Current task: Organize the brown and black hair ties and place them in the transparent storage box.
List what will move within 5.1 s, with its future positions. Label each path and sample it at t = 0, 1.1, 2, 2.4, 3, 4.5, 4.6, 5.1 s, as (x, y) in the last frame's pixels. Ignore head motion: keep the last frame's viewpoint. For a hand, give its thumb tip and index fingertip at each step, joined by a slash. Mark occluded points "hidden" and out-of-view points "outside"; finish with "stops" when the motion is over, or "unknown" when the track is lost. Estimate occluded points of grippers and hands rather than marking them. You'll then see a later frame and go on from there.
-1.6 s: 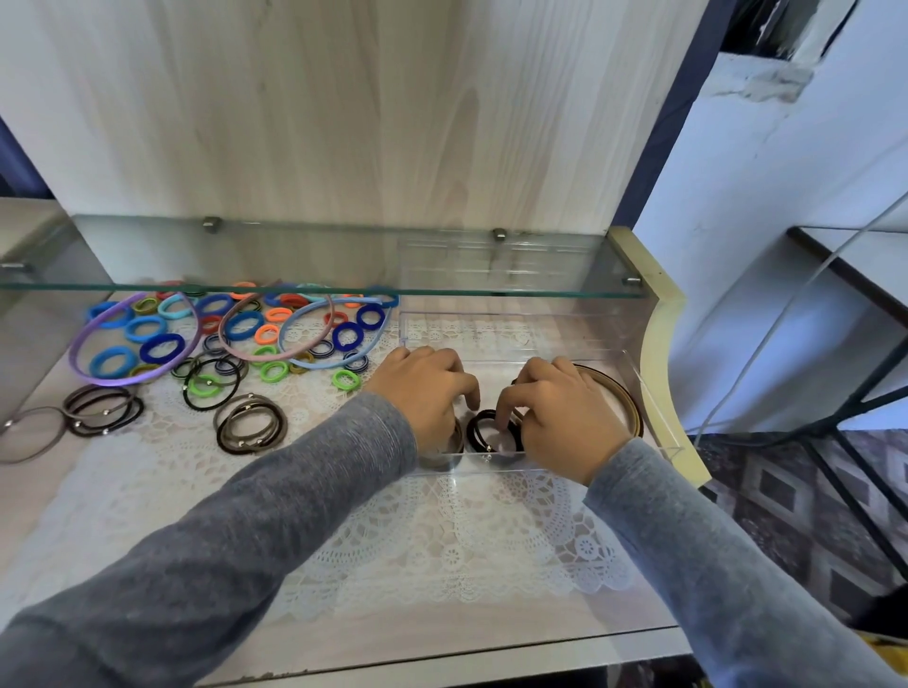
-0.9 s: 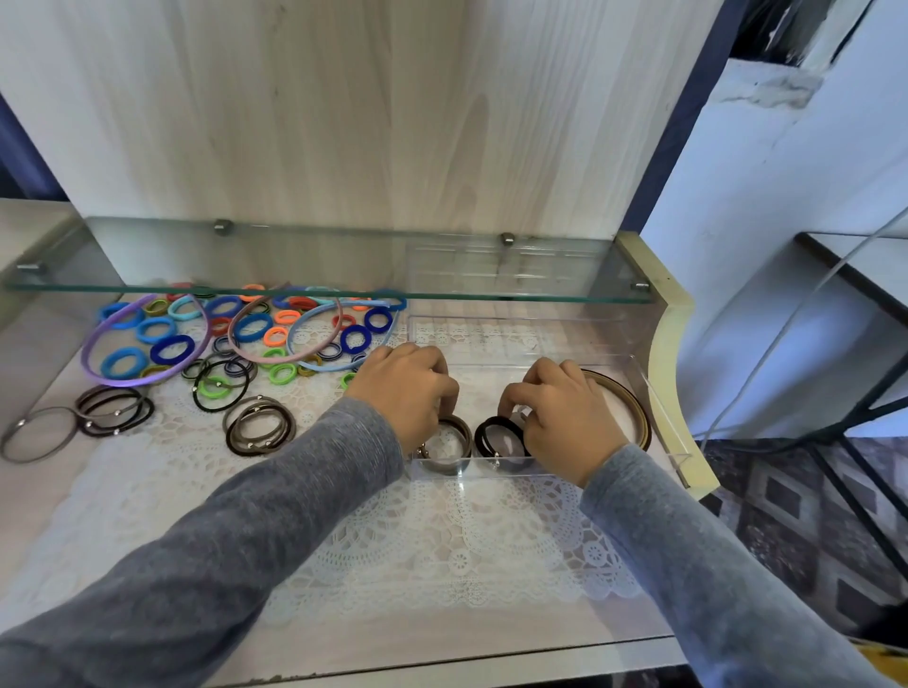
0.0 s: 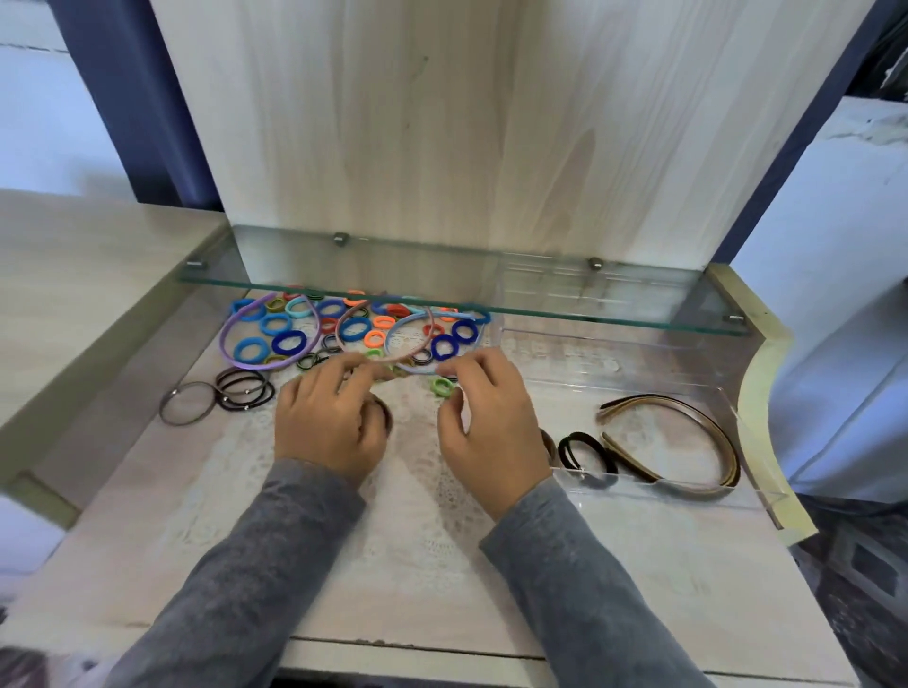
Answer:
bunch of brown and dark hair ties: (382, 416) (361, 396) (360, 400) (352, 401) (351, 401) (357, 448) stops
left hand: (366, 407)/(384, 379) (342, 408)/(346, 400) (340, 385)/(330, 383) (306, 368)/(288, 360) (315, 374)/(299, 372) (333, 456)/(341, 458) (335, 456)/(345, 453) (243, 420)/(241, 401)
right hand: (456, 391)/(442, 368) (394, 406)/(393, 403) (382, 403)/(378, 400) (366, 368)/(380, 362) (358, 370)/(359, 364) (376, 392)/(368, 377) (369, 387)/(360, 374) (367, 396)/(360, 390)

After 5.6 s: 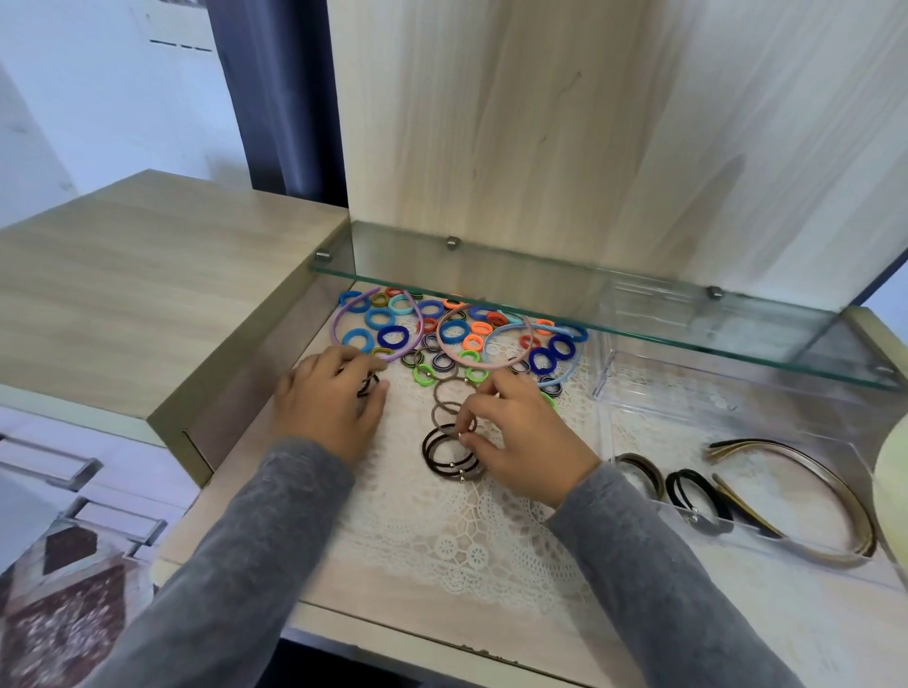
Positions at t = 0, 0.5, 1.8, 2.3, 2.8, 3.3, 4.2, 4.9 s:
bunch of brown and dark hair ties: (453, 450) (452, 450) (459, 453) (454, 454) (455, 458) (461, 443) (501, 396) (524, 387)
left hand: (378, 380)/(377, 367) (427, 368)/(428, 356) (453, 451)/(454, 435) (399, 420)/(389, 378) (395, 450)/(406, 402) (425, 404)/(444, 375) (492, 375)/(523, 380) (468, 377)/(495, 385)
right hand: (459, 432)/(457, 424) (486, 429)/(472, 421) (501, 422)/(498, 405) (474, 473)/(463, 451) (488, 482)/(483, 470) (483, 451)/(477, 442) (493, 413)/(489, 407) (521, 394)/(526, 394)

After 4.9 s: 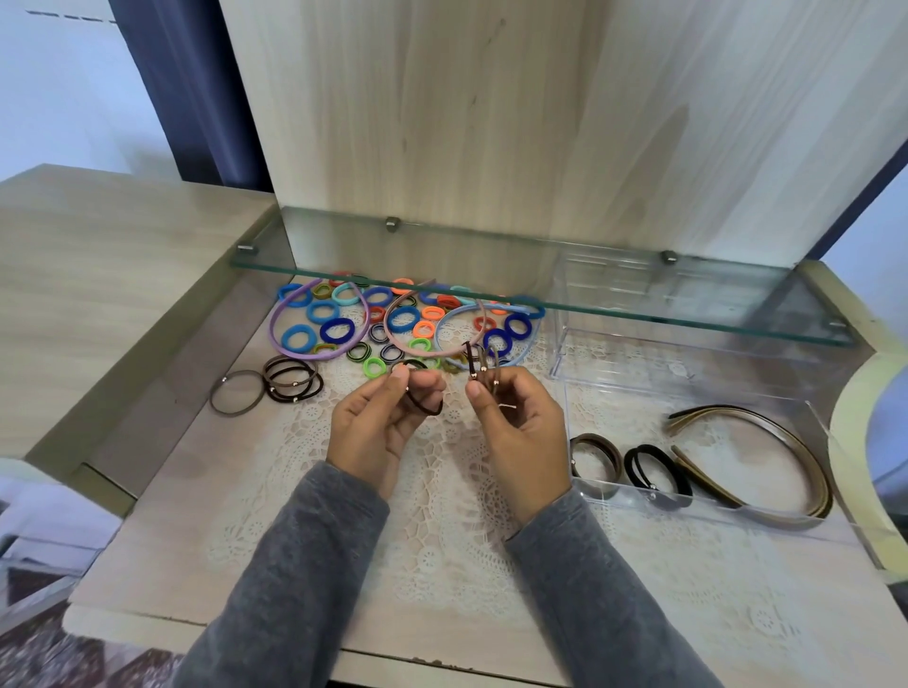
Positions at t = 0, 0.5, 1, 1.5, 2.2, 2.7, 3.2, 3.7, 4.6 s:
bunch of brown and dark hair ties: (468, 376) (443, 391) (438, 394) (433, 393) (434, 398) (438, 402) (432, 400) stops
left hand: (406, 371)/(435, 377) (429, 383)/(453, 376) (425, 381)/(444, 378) (435, 385)/(450, 376) (429, 385)/(443, 377) (433, 394)/(447, 387) (427, 381)/(444, 369) stops
right hand: (468, 382)/(471, 383) (441, 402)/(444, 389) (451, 398)/(453, 386) (446, 402)/(446, 383) (462, 388)/(451, 397) (456, 403)/(451, 412) (465, 400)/(449, 392) (471, 389)/(462, 372) (458, 397)/(454, 385)

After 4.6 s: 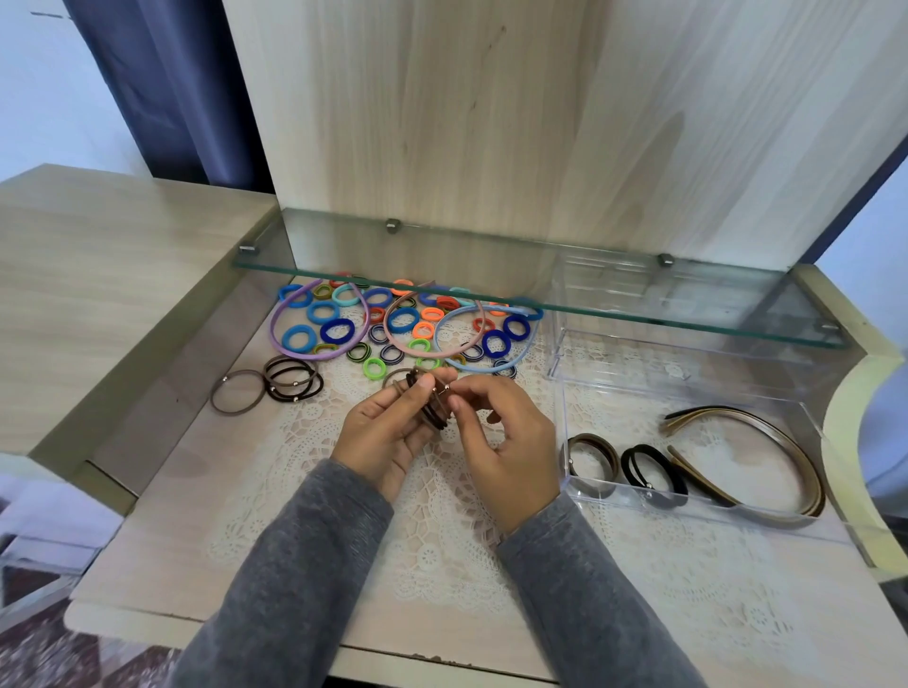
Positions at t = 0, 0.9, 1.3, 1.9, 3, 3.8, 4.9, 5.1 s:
bunch of brown and dark hair ties: (430, 399) (423, 391) (427, 388) (476, 375) (588, 393) (583, 406) stops
left hand: (430, 381)/(447, 374) (414, 373)/(437, 361) (421, 364)/(445, 355) (470, 334)/(499, 353) (593, 370)/(564, 377) (558, 362)/(576, 360) (576, 392)/(580, 398) (572, 388)/(576, 393)
right hand: (458, 397)/(454, 384) (425, 408)/(426, 389) (421, 415)/(428, 400) (475, 402)/(477, 384) (606, 435)/(597, 420) (602, 428)/(598, 416) (592, 410)/(608, 391) (596, 407)/(606, 392)

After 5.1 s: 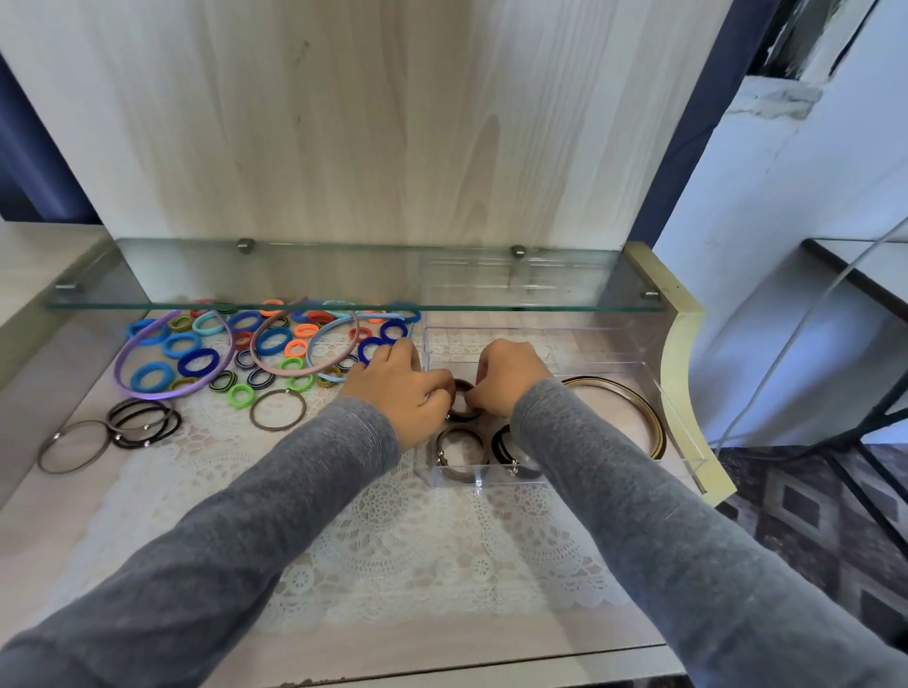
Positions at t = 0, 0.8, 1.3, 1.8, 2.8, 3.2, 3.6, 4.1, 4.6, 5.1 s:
left hand: (439, 382)/(449, 386) (437, 387)/(450, 391) (466, 405)/(474, 395) (493, 437)/(515, 437) (504, 434)/(491, 462) (501, 434)/(488, 462) (497, 434)/(490, 459) (485, 411)/(499, 431) (488, 406)/(492, 421) (490, 411)/(493, 424)
right hand: (470, 396)/(479, 381) (491, 376)/(476, 389) (529, 392)/(516, 403) (557, 414)/(529, 432) (524, 430)/(508, 454) (522, 434)/(509, 457) (519, 432)/(506, 455) (553, 400)/(517, 421) (547, 418)/(506, 420) (554, 415)/(506, 418)

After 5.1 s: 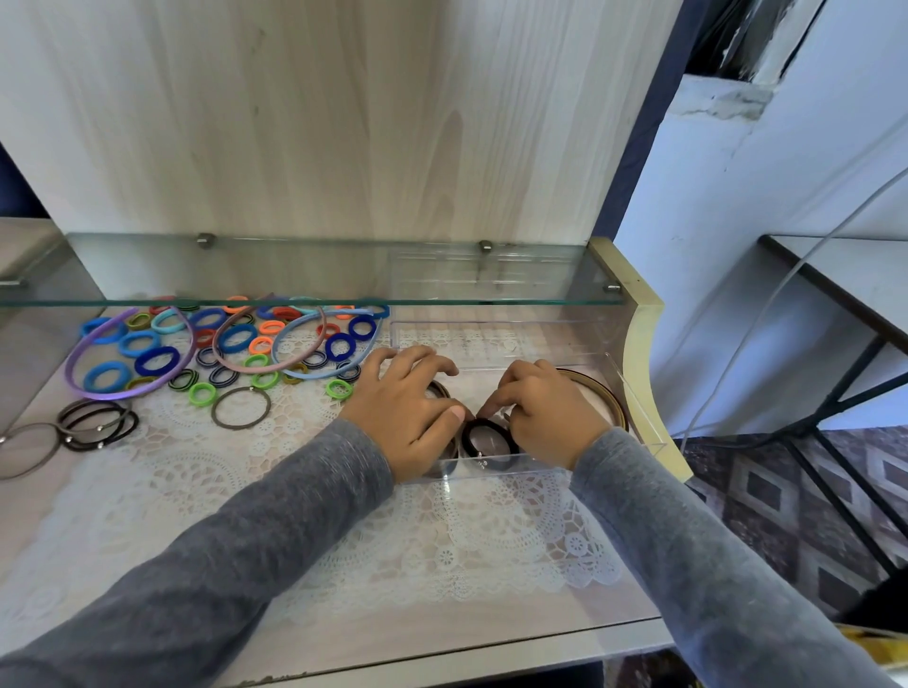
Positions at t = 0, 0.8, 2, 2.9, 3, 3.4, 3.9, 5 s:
light brown hair tie: (26, 450) (26, 450) (26, 450) (26, 450) (26, 450) (56, 461) (33, 463) (65, 509)
light brown hair tie: (241, 407) (241, 407) (241, 407) (241, 407) (241, 407) (245, 425) (209, 427) (148, 484)
left hand: (456, 404)/(461, 417) (384, 417)/(388, 387) (125, 453)/(109, 417) (133, 453)/(132, 412) (82, 445)/(77, 408) (55, 456)/(46, 444) (43, 445)/(47, 440) (128, 498)/(132, 484)
right hand: (519, 406)/(473, 411) (459, 385)/(452, 393) (258, 439)/(256, 407) (253, 397)/(270, 397) (249, 393)/(270, 391) (263, 392)/(262, 381) (185, 437)/(171, 433) (200, 419)/(188, 410)

